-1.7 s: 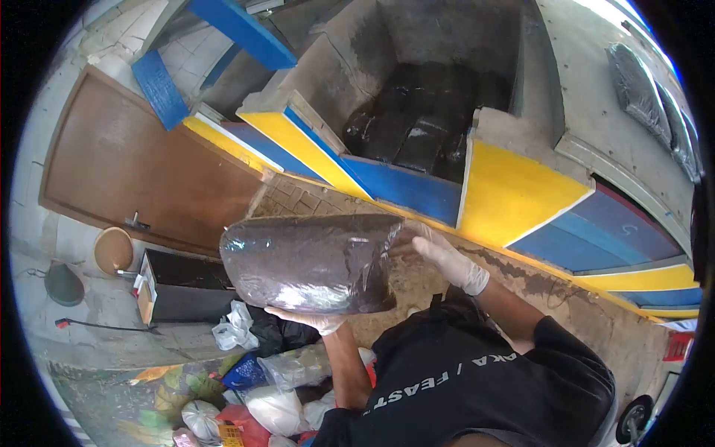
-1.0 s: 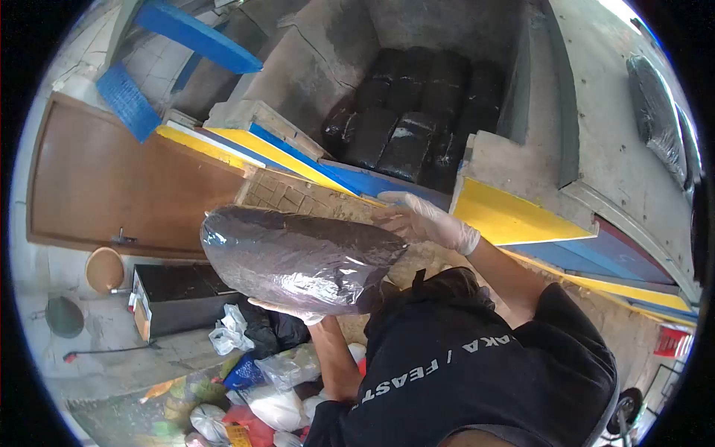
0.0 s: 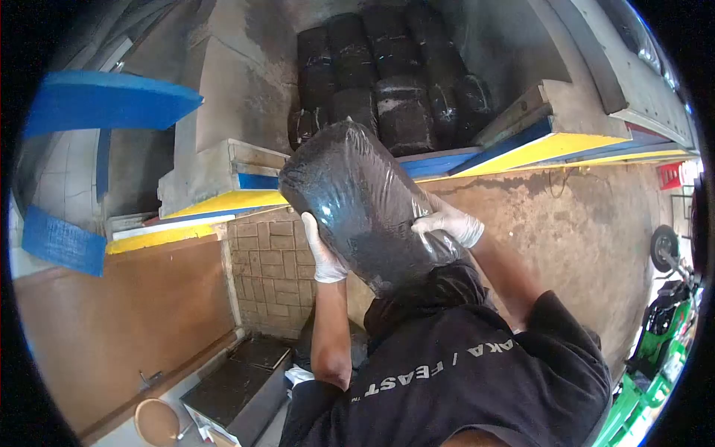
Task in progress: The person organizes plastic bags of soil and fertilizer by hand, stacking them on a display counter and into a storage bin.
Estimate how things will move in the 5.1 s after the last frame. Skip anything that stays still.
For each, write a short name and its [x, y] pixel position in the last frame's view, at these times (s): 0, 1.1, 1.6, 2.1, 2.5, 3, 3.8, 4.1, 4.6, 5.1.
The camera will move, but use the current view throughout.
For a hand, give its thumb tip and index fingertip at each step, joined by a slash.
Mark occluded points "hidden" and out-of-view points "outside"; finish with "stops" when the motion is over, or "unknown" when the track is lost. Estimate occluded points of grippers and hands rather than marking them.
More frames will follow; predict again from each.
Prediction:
long plastic bag of soil: [366, 207] [344, 224] [384, 179] [355, 165] [352, 162] [371, 82] [447, 59] [446, 67] [443, 62] [445, 59]
left hand: [298, 213]/[324, 190] [258, 240]/[293, 211] [343, 190]/[365, 189] [333, 151]/[352, 146] [343, 119]/[344, 126] [352, 72]/[355, 78] [437, 40]/[439, 46] [440, 50]/[443, 58] [432, 36]/[413, 35] [444, 33]/[427, 23]
right hand: [413, 229]/[399, 190] [393, 232]/[373, 212] [414, 171]/[408, 157] [397, 61]/[415, 49] [380, 94]/[390, 74] [400, 95]/[402, 80] [396, 101]/[398, 90] [388, 104]/[399, 91] [382, 95]/[391, 82] [383, 99]/[393, 87]

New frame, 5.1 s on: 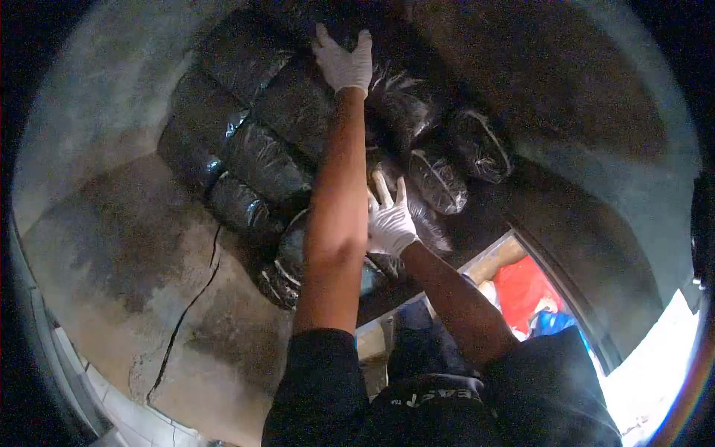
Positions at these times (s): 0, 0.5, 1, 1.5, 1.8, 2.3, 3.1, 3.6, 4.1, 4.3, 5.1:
long plastic bag of soil: [397, 84] [409, 86] [404, 82] [423, 90] stops
left hand: [368, 31]/[316, 23] [425, 59]/[381, 26] [423, 54]/[381, 27] [461, 126]/[401, 87] [434, 404]/[419, 380] [438, 425]/[434, 403] [666, 360]/[672, 335] unknown

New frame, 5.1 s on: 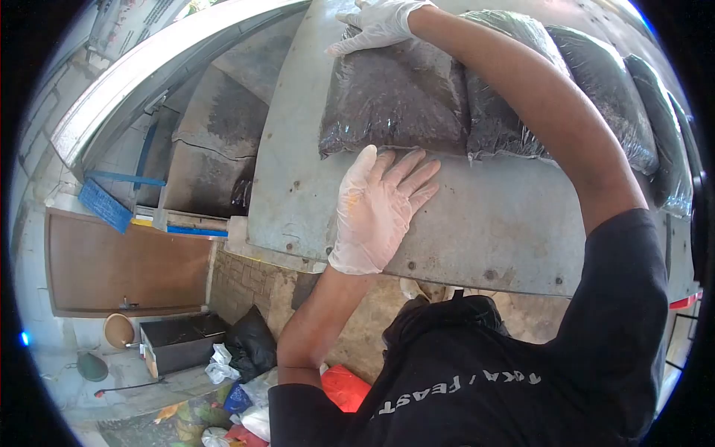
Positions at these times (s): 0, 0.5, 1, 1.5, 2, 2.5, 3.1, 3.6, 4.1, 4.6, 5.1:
small plastic bag of soil: [394, 95] [395, 81] [386, 80] [371, 88] [366, 112] [225, 347] [245, 379] [225, 329] [221, 273] [227, 235] [236, 163]
left hand: [365, 148]/[402, 149] [353, 147]/[380, 148] [357, 144]/[390, 139] [340, 144]/[375, 134] [353, 163]/[377, 146] [238, 347]/[245, 308] [223, 397]/[231, 383] [202, 344]/[213, 338] [193, 274]/[203, 272] [207, 238]/[216, 233] [207, 233]/[215, 230]
right hand: [338, 50]/[351, 16] outside outside outside [266, 187]/[312, 17] outside/[148, 411] [223, 381]/[223, 358] [200, 313]/[213, 296] [204, 263]/[227, 249] [195, 236]/[210, 215] [220, 157]/[219, 132]

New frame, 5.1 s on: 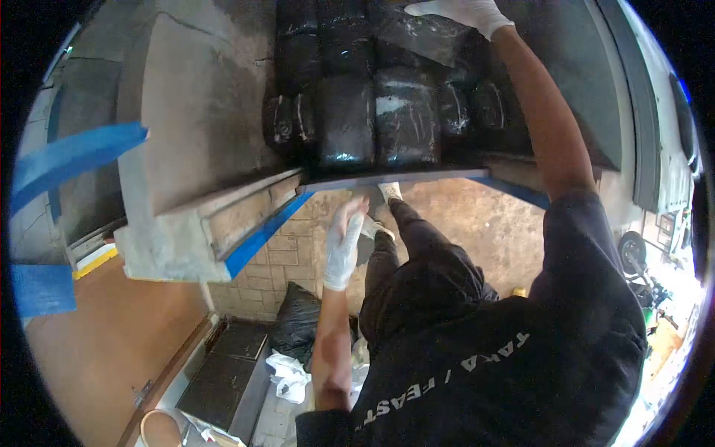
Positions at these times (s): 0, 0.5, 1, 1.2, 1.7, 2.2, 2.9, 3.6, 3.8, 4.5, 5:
small plastic bag of soil: [422, 36] [391, 23] [398, 28] [398, 30] [391, 33] [444, 82] [557, 273] hidden hidden hidden hidden
left hand: [359, 213]/[361, 199] [361, 181]/[360, 175] [388, 32]/[362, 34] [390, 43]/[361, 45] [387, 59]/[369, 48] [342, 137]/[331, 113] [502, 330]/[527, 311] unknown
right hand: [416, 12]/outside [393, 16]/outside [403, 7]/outside [400, 3]/outside [392, 25]/outside [502, 153]/[498, 73] unknown

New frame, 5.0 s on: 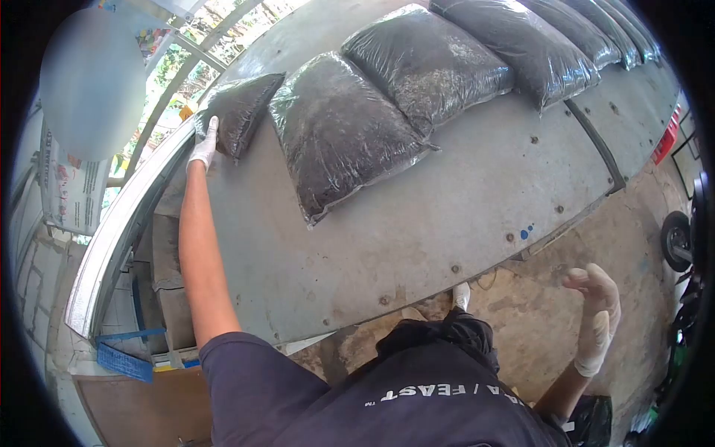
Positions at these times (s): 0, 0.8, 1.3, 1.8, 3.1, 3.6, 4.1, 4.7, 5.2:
small plastic bag of soil: [238, 112] [226, 136] stops
wide plastic bag of soil: [341, 134] [341, 134] [344, 136] [350, 122] [297, 143] [303, 135] stops
left hand: [215, 118]/[204, 129] [313, 45]/[305, 58] [321, 46]/[313, 59] [301, 22]/[287, 31] [227, 221]/[192, 160] [269, 231]/[251, 170] [271, 230]/[233, 166] [296, 224]/[252, 168] [297, 226]/[251, 171]
right hand: [604, 316]/[591, 264] [480, 195]/[438, 182] [429, 191]/[409, 179] [424, 187]/[397, 169] [460, 171]/[397, 177] [451, 175]/[398, 172] [447, 176]/[397, 170] [449, 176]/[399, 170] [453, 176]/[400, 172]

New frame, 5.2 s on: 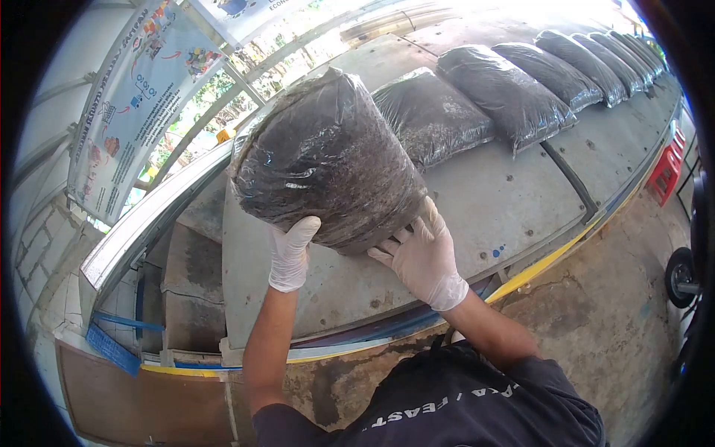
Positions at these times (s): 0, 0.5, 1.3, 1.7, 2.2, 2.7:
wide plastic bag of soil: [330, 163] [313, 161] [209, 416] [225, 446] outside [207, 433]
left hand: [316, 220]/[288, 181] [293, 240]/[253, 190] [191, 431]/[187, 399] [216, 444]/[214, 421] outside/[233, 445] [200, 434]/[202, 421]
right hand: [431, 199]/[396, 200] [443, 209]/[399, 199] outside/[278, 418] outside outside outside/[218, 430]

